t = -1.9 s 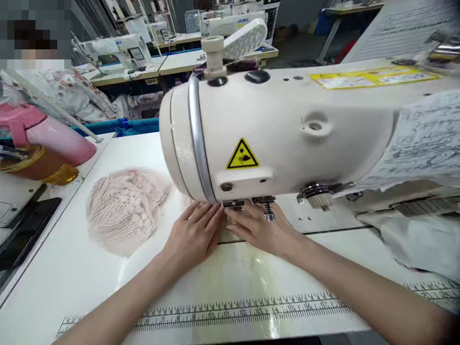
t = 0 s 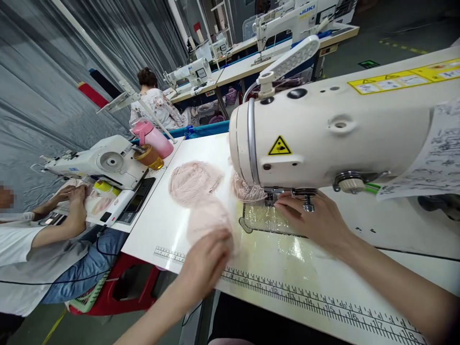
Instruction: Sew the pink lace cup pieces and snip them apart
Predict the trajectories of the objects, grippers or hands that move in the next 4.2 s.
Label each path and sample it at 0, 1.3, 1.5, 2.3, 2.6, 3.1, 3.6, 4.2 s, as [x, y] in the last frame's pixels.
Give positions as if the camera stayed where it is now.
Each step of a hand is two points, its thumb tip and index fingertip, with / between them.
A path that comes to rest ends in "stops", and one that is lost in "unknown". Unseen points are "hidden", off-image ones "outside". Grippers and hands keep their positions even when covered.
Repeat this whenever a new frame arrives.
pink lace cup piece: [208, 223] [259, 227] [259, 224] [261, 223] [264, 216] [253, 209] [259, 209] [264, 207]
left hand: [225, 252]/[228, 253] [259, 216]/[274, 203] [258, 213]/[273, 201] [258, 211]/[272, 200] [258, 227]/[272, 212] [234, 229]/[241, 227] [260, 214]/[256, 220] [257, 214]/[273, 205]
right hand: [282, 200]/[281, 203] [288, 204]/[278, 209] [286, 204]/[278, 210] [287, 203]/[281, 211] [291, 205]/[280, 207] [282, 221]/[271, 219] [278, 218]/[273, 218] [279, 216]/[272, 221]

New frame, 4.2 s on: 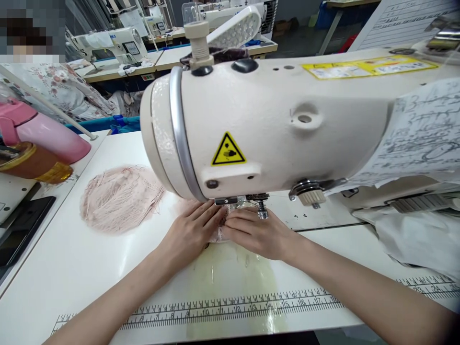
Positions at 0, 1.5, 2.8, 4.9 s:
pink lace cup piece: [217, 218] [215, 218] [213, 215] [197, 204]
right hand: [234, 223]/[227, 230] [237, 217]/[232, 225] [243, 207]/[232, 212] [248, 211]/[230, 208]

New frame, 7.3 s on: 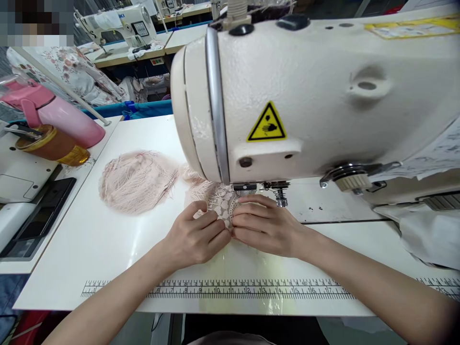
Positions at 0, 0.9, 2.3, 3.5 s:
pink lace cup piece: [216, 201] [223, 212] [224, 210] [223, 201]
left hand: [225, 224]/[215, 239] [225, 230]/[239, 201] [226, 226]/[238, 198] [226, 215]/[240, 205]
right hand: [240, 225]/[238, 231] [234, 231]/[234, 232] [241, 222]/[240, 225] unknown

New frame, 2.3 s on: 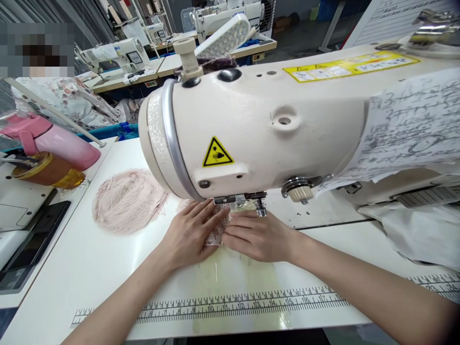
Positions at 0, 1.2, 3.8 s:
pink lace cup piece: [213, 222] [212, 213] [205, 207]
left hand: [217, 238]/[227, 209] [215, 227]/[228, 216] [217, 221]/[224, 206]

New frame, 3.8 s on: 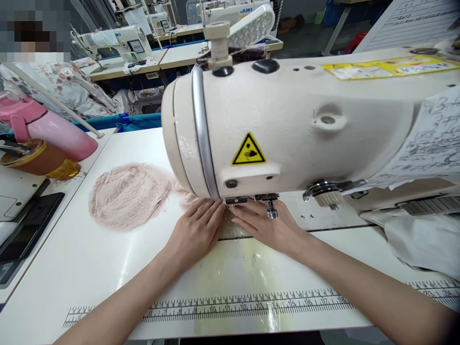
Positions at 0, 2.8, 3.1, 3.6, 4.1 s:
pink lace cup piece: [130, 196] [125, 195] [129, 191] [125, 199] [108, 276]
left hand: [221, 220]/[229, 206] [153, 184]/[159, 181] [151, 206]/[154, 207] [113, 184]/[108, 190] [94, 248]/[80, 240]
right hand: [242, 216]/[231, 211] [257, 207]/[240, 202] [245, 202]/[245, 201] [242, 203]/[243, 198] [243, 201]/[242, 198]

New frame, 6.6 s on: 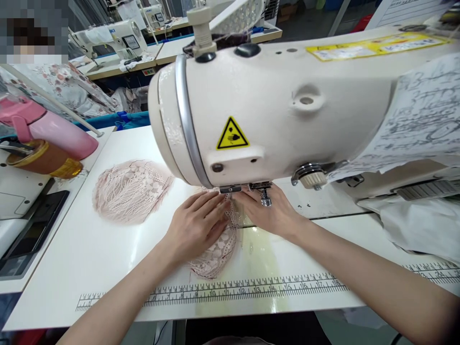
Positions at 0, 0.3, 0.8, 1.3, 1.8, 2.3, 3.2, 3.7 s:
pink lace cup piece: [213, 237] [211, 229] [208, 219] [214, 216] [213, 215] [210, 214] [211, 211] [209, 209]
left hand: [225, 221]/[232, 204] [220, 281]/[222, 281] [191, 263]/[204, 251] [221, 227]/[227, 228] [219, 228]/[229, 222] [220, 231]/[228, 223] [218, 225]/[232, 214] [217, 223]/[229, 214]
right hand: [248, 196]/[238, 202] [246, 215]/[242, 224] [237, 242]/[236, 230] [243, 225]/[238, 221] [241, 220]/[234, 224] [238, 222]/[230, 225] unknown

